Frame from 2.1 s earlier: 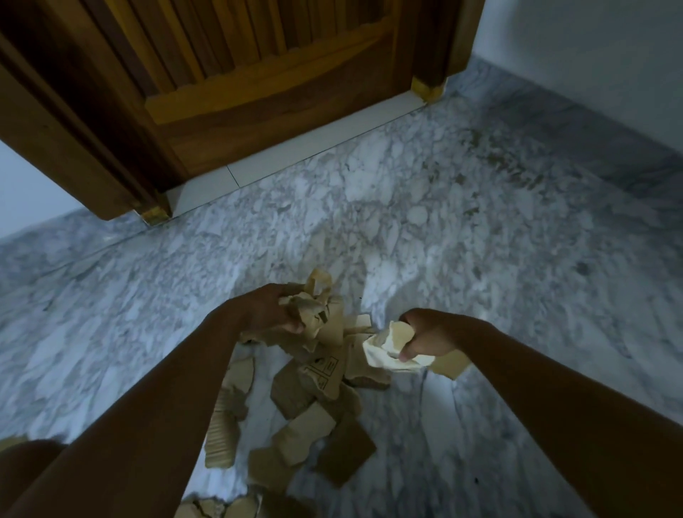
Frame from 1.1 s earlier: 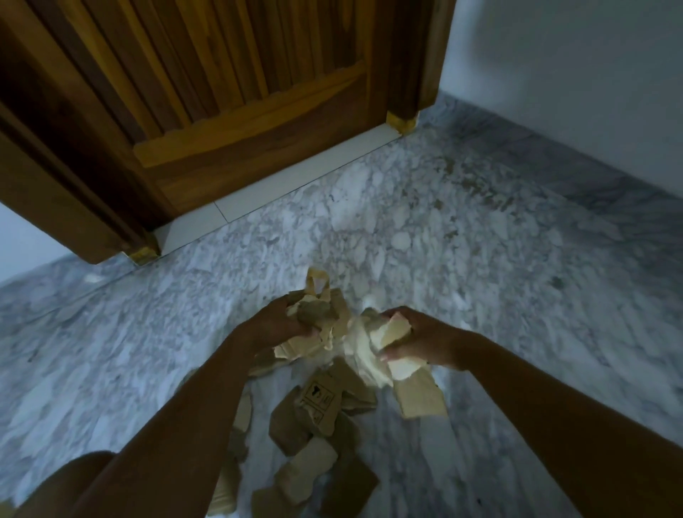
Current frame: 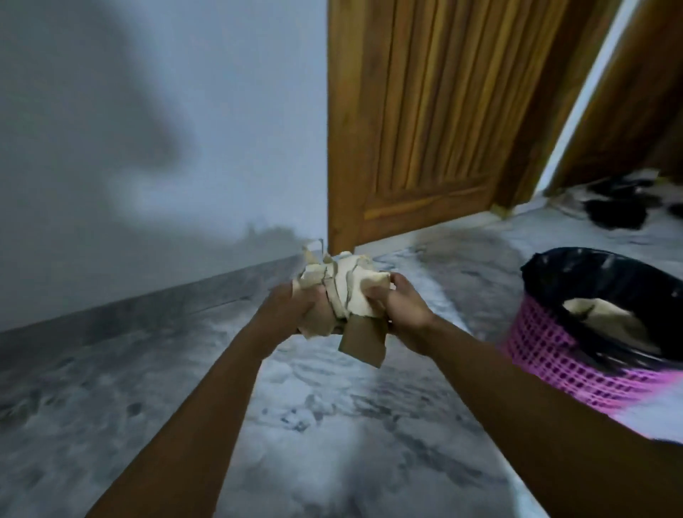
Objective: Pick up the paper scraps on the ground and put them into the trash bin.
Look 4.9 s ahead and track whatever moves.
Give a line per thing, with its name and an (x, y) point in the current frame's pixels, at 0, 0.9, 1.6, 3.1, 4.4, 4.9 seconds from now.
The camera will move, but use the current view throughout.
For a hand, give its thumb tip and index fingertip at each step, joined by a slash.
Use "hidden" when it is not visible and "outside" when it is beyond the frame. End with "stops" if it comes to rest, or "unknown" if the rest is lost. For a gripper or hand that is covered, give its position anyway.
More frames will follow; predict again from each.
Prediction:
bunch of torn cardboard scraps: (318, 294) (649, 295) hidden hidden hidden hidden
bunch of pale cardboard scraps: (363, 302) (674, 309) hidden hidden hidden hidden
left hand: (324, 290)/(323, 293) (507, 248)/(494, 245) outside unknown
right hand: (366, 287)/(369, 280) (527, 254)/(520, 258) outside outside outside outside

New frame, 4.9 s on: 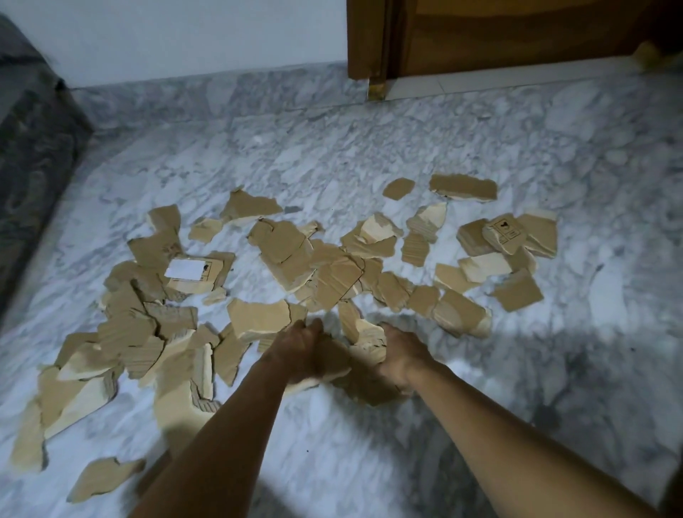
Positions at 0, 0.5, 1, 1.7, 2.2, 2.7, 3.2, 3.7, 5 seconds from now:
bunch of long cardboard scraps: (322, 363) (355, 338) (357, 339) (435, 315) (423, 302) (412, 301) (418, 278) (444, 290) (505, 230)
bunch of rounded cardboard scraps: (371, 363) (457, 321) (454, 328) (504, 337) (515, 295) (500, 296) (518, 300) (486, 297) (518, 283)
left hand: (326, 371)/(321, 329) (365, 343)/(365, 316) (359, 352)/(358, 326) (433, 318)/(432, 298) (427, 310)/(422, 297) (401, 305)/(405, 290) (428, 280)/(434, 266) (443, 293)/(448, 266) (523, 234)/(510, 222)
right hand: (377, 369)/(376, 326) (459, 329)/(468, 285) (458, 338)/(467, 290) (514, 335)/(517, 318) (522, 293)/(526, 263) (504, 293)/(514, 271) (530, 296)/(529, 286) (482, 275)/(483, 269) (518, 274)/(533, 257)

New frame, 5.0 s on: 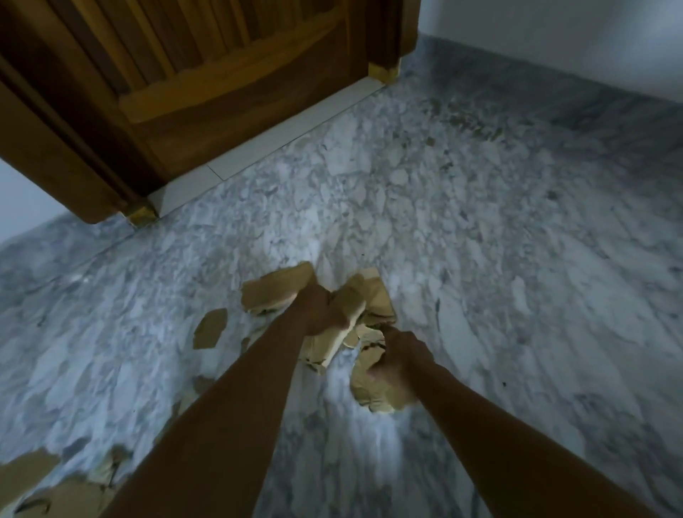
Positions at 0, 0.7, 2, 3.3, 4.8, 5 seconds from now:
bunch of long cardboard scraps: (334, 326) (312, 334) (320, 367) hidden hidden hidden
bunch of rounded cardboard scraps: (376, 376) (398, 405) (392, 318) hidden hidden hidden
left hand: (350, 326)/(337, 309) (331, 332)/(305, 295) (327, 352)/(317, 339) unknown
right hand: (370, 371)/(377, 332) (395, 405)/(397, 372) (391, 312)/(407, 303) unknown

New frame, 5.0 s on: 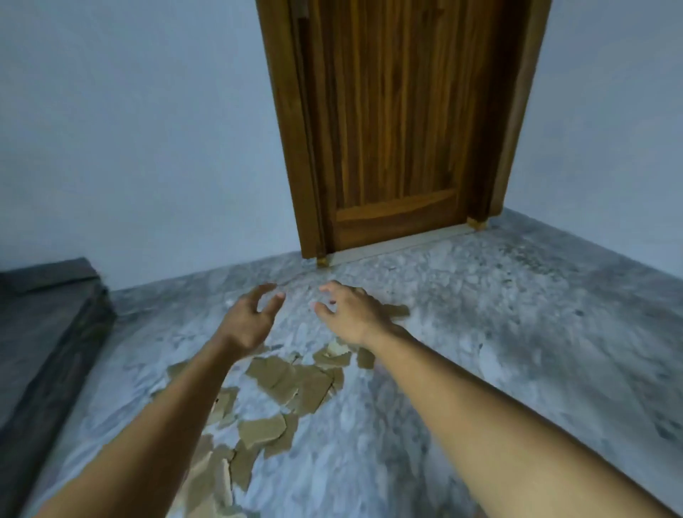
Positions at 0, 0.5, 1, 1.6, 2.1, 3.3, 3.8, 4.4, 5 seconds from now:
bunch of jagged cardboard scraps: hidden outside outside outside outside outside (148, 474) (218, 452) (257, 448)
stack of flat cardboard scraps: hidden outside outside outside outside outside (245, 425) (244, 436) (288, 428)
left hand: (282, 291)/(277, 285) (115, 409)/(119, 397) outside outside outside outside (152, 502)/(140, 504) (218, 472)/(219, 444) (253, 474)/(251, 458)
right hand: (314, 300)/(322, 286) (159, 419)/(175, 393) outside outside outside outside/(228, 486) (250, 441)/(268, 411) (253, 455)/(251, 420) (291, 442)/(300, 418)

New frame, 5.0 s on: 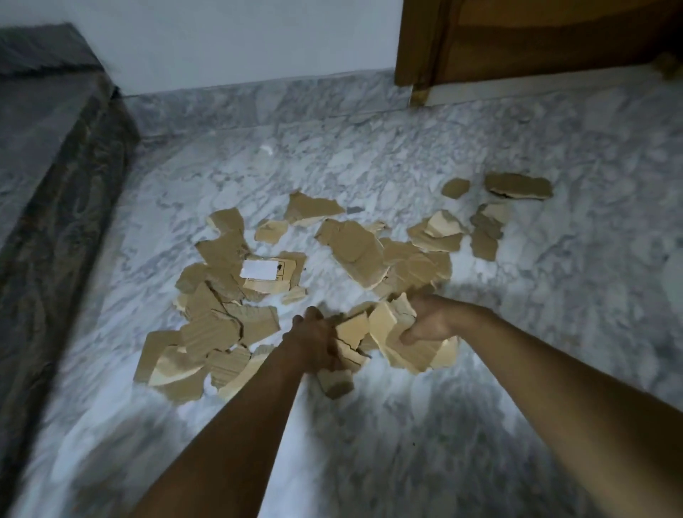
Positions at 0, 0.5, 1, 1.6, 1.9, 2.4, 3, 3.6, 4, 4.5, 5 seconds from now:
bunch of jagged cardboard scraps: (348, 344) (332, 345) (253, 367) (254, 374) (252, 375) (255, 373) (228, 336) (165, 340) (168, 368) (185, 371) (187, 372)
stack of flat cardboard scraps: (406, 335) (382, 331) (359, 367) (360, 372) (356, 373) (358, 377) (365, 328) (326, 358) (256, 400) (252, 402) (289, 407)
left hand: (339, 368)/(332, 346) (326, 372)/(319, 336) (228, 389)/(245, 334) (238, 401)/(245, 342) (237, 400)/(241, 342) (239, 400)/(243, 340) (225, 348)/(216, 312) (168, 357)/(151, 329) (164, 387)/(162, 355) (182, 393)/(176, 348) (180, 401)/(180, 357)
right hand: (397, 346)/(401, 313) (389, 333)/(392, 296) (360, 373)/(357, 325) (360, 374)/(356, 324) (357, 385)/(351, 335) (355, 393)/(352, 338) (360, 343)/(365, 297) (317, 375)/(328, 344) (256, 415)/(251, 368) (250, 421)/(241, 360) (270, 426)/(284, 374)

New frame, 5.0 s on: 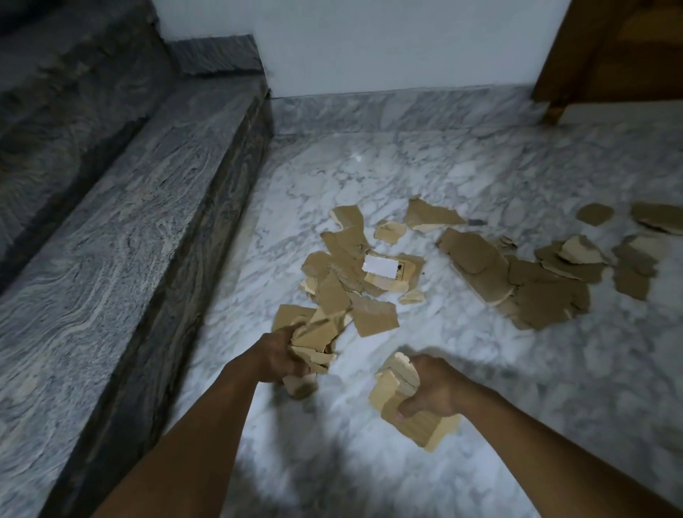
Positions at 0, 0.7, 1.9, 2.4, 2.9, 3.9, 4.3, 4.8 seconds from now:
bunch of jagged cardboard scraps: (314, 347) (475, 241) hidden hidden hidden hidden hidden hidden
stack of flat cardboard scraps: (409, 404) (543, 293) hidden hidden hidden hidden hidden hidden
brown cardboard scraps: (290, 318) (290, 318) hidden hidden hidden (316, 348) (312, 371) (269, 338)
left hand: (309, 372)/(307, 332) (479, 260)/(476, 240) unknown
right hand: (394, 416)/(401, 370) (531, 275)/(524, 260) unknown

